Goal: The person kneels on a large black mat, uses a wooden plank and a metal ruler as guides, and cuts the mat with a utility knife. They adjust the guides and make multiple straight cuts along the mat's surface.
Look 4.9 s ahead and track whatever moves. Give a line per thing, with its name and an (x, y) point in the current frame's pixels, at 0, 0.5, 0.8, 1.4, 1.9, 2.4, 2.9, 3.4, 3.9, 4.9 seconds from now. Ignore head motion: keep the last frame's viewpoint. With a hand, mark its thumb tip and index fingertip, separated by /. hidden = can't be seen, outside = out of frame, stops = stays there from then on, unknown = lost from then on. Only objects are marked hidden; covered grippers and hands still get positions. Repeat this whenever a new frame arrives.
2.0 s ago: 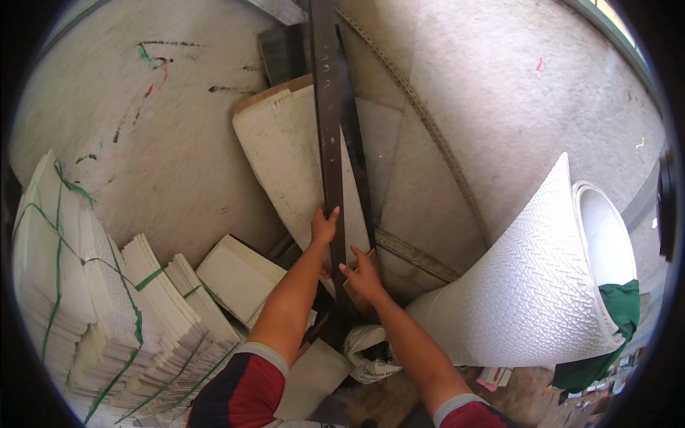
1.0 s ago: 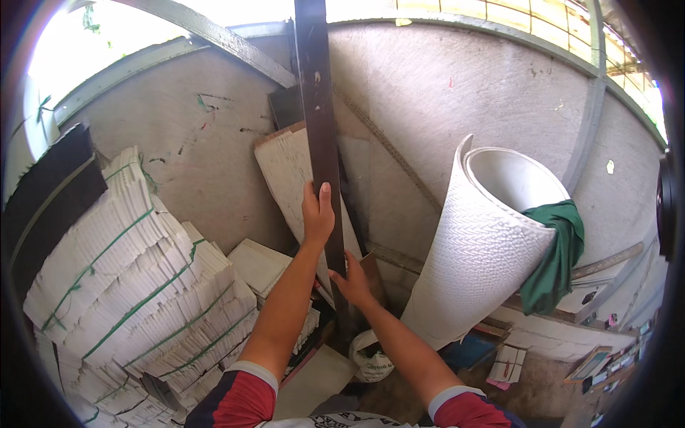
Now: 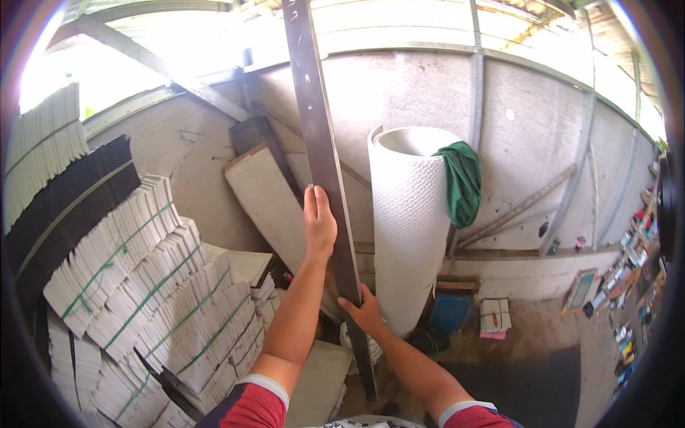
long dark metal ruler: (326, 182) (421, 256) (500, 330) hidden hidden hidden hidden hidden hidden hidden
left hand: (316, 187)/(326, 188) (436, 276)/(426, 258) (506, 354)/(505, 339) unknown
right hand: (342, 297)/(348, 286) (409, 358)/(419, 352) (454, 413)/(465, 409) unknown

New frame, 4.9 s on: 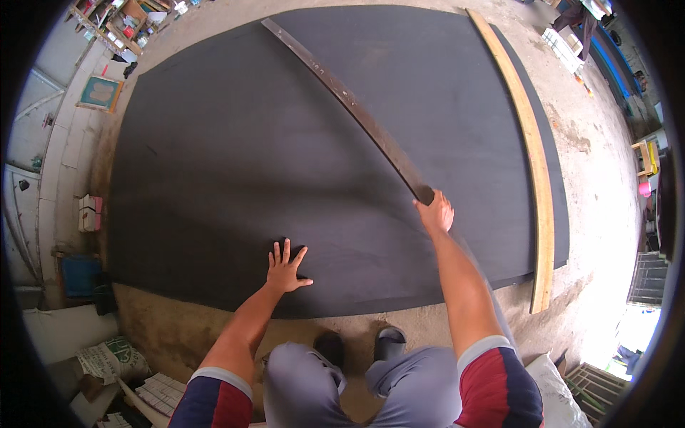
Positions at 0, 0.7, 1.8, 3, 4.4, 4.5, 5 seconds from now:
long dark metal ruler: (396, 158) (427, 181) (427, 181) (427, 181) (433, 164) (441, 157) (481, 138)
left hand: (312, 283)/(305, 248) (313, 296)/(312, 261) (298, 287)/(310, 267) (304, 297)/(316, 279) (364, 251)/(364, 198) (362, 253)/(362, 201) (358, 257)/(351, 206)
right hand: (416, 202)/(433, 191) (376, 299)/(371, 268) (407, 278)/(394, 260) (409, 289)/(398, 270) (456, 213)/(473, 207) (461, 210)/(478, 205) (485, 189)/(503, 189)

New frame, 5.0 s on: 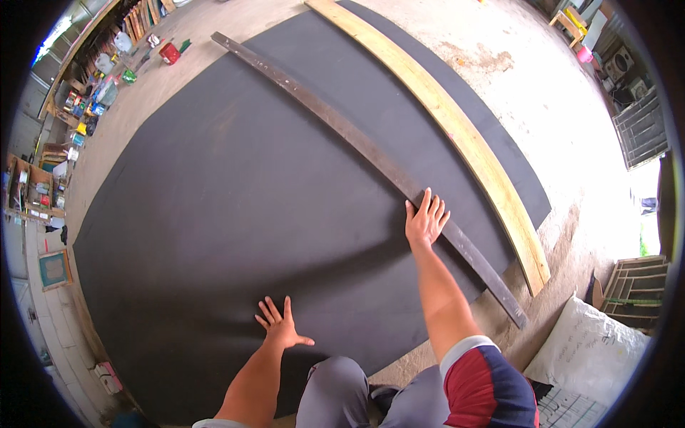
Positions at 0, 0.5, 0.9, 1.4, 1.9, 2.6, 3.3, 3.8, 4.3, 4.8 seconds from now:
long dark metal ruler: (372, 153) (356, 142) (339, 129) (360, 95) stops
long wooden plank: (458, 126) (458, 126) (458, 126) (458, 126) (458, 126) (407, 102) (422, 98) (463, 87) (482, 67) (468, 33)
large black foam mat: (284, 203) (284, 203) (284, 203) (284, 203) (284, 203) (284, 203) (284, 203) (284, 203) (386, 107) (354, 60)
left hand: (314, 344)/(283, 299) (323, 290)/(301, 265) (392, 147)/(370, 126) (404, 167)/(364, 133) (403, 171)/(362, 137) (396, 183)/(356, 150) (407, 122)/(395, 105) (430, 106)/(424, 88) (460, 87)/(459, 72) (445, 87)/(440, 75)
right hand: (409, 202)/(431, 189) (404, 220)/(423, 205) (402, 230)/(420, 212) (419, 189)/(446, 162) (450, 150)/(463, 123) (449, 151)/(462, 127) (442, 136)/(451, 107) (486, 127)/(491, 98) (497, 107)/(505, 77) (492, 70)/(495, 42)

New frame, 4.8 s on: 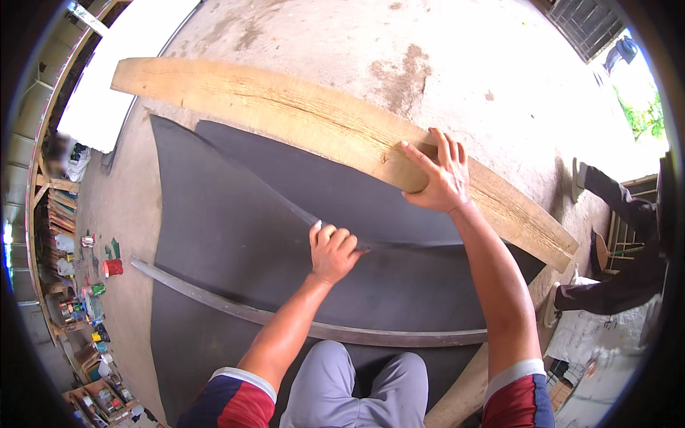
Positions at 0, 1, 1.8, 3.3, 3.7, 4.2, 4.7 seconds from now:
long wooden plank: (359, 137) (347, 202) (342, 191) (374, 202) (374, 202) (347, 194) (349, 191)
large black foam mat: (268, 326) (261, 344) (251, 346) (298, 346) (305, 321) (257, 340) (258, 345)
left hand: (365, 250)/(352, 243) (339, 287)/(341, 285) (345, 283)/(348, 279) (369, 244)/(351, 230) (386, 191)/(367, 177) (375, 254)/(353, 249) (377, 255)/(356, 250)
right hand: (414, 189)/(405, 143) (398, 244)/(386, 203) (405, 239)/(396, 198) (400, 207)/(407, 187) (420, 192)/(426, 188) (396, 239)/(379, 194) (401, 235)/(383, 194)

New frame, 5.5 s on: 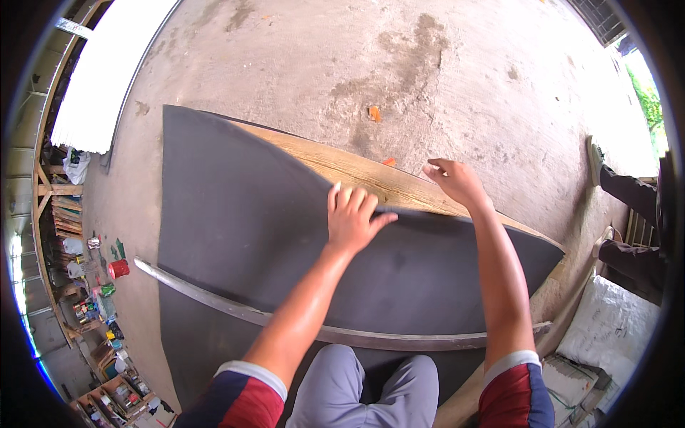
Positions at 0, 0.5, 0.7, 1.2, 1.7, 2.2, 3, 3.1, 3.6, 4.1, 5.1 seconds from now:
large black foam mat: (321, 321) (278, 384) stops
left hand: (395, 216)/(371, 204) (395, 178)/(382, 149) (385, 251)/(357, 212) (361, 305)/(342, 251) (393, 351)/(385, 330) outside outside outside outside outside outside
right hand: (422, 177)/(430, 164) (422, 198)/(436, 176) (422, 203)/(437, 180) (424, 201)/(447, 185) (420, 361)/(436, 347) outside outside outside outside outside outside

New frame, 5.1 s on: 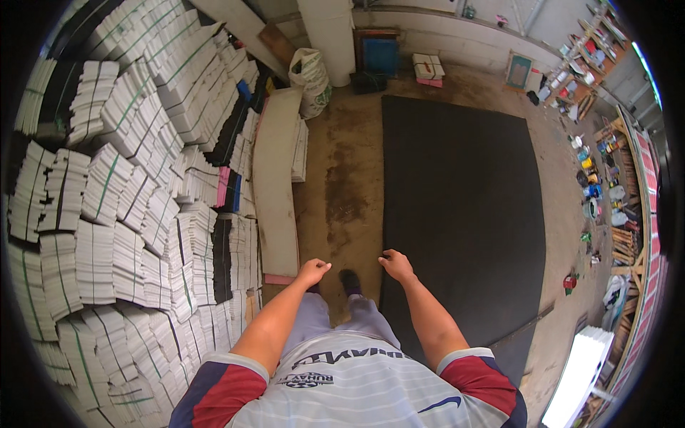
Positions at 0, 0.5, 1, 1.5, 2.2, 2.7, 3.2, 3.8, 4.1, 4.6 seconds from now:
black bundle tied with green string: (368, 82) (368, 82) (368, 82) (368, 82) (368, 82) (368, 84) (392, 79) (406, 72) stops
left hand: (331, 266)/(325, 266) (348, 236)/(344, 238) (337, 174)/(332, 179) (359, 122)/(352, 130) (351, 95)/(345, 97) (361, 88)/(357, 83) (385, 86)/(380, 87) (403, 80)/(395, 83) stops
right hand: (380, 259)/(386, 252) (377, 227)/(383, 222) (371, 156)/(379, 154) (384, 108)/(390, 110) (367, 84)/(372, 90) (366, 83)/(370, 92) (391, 82)/(405, 85) (409, 73)/(418, 72) (410, 73)/(416, 72) (421, 74)/(427, 73)

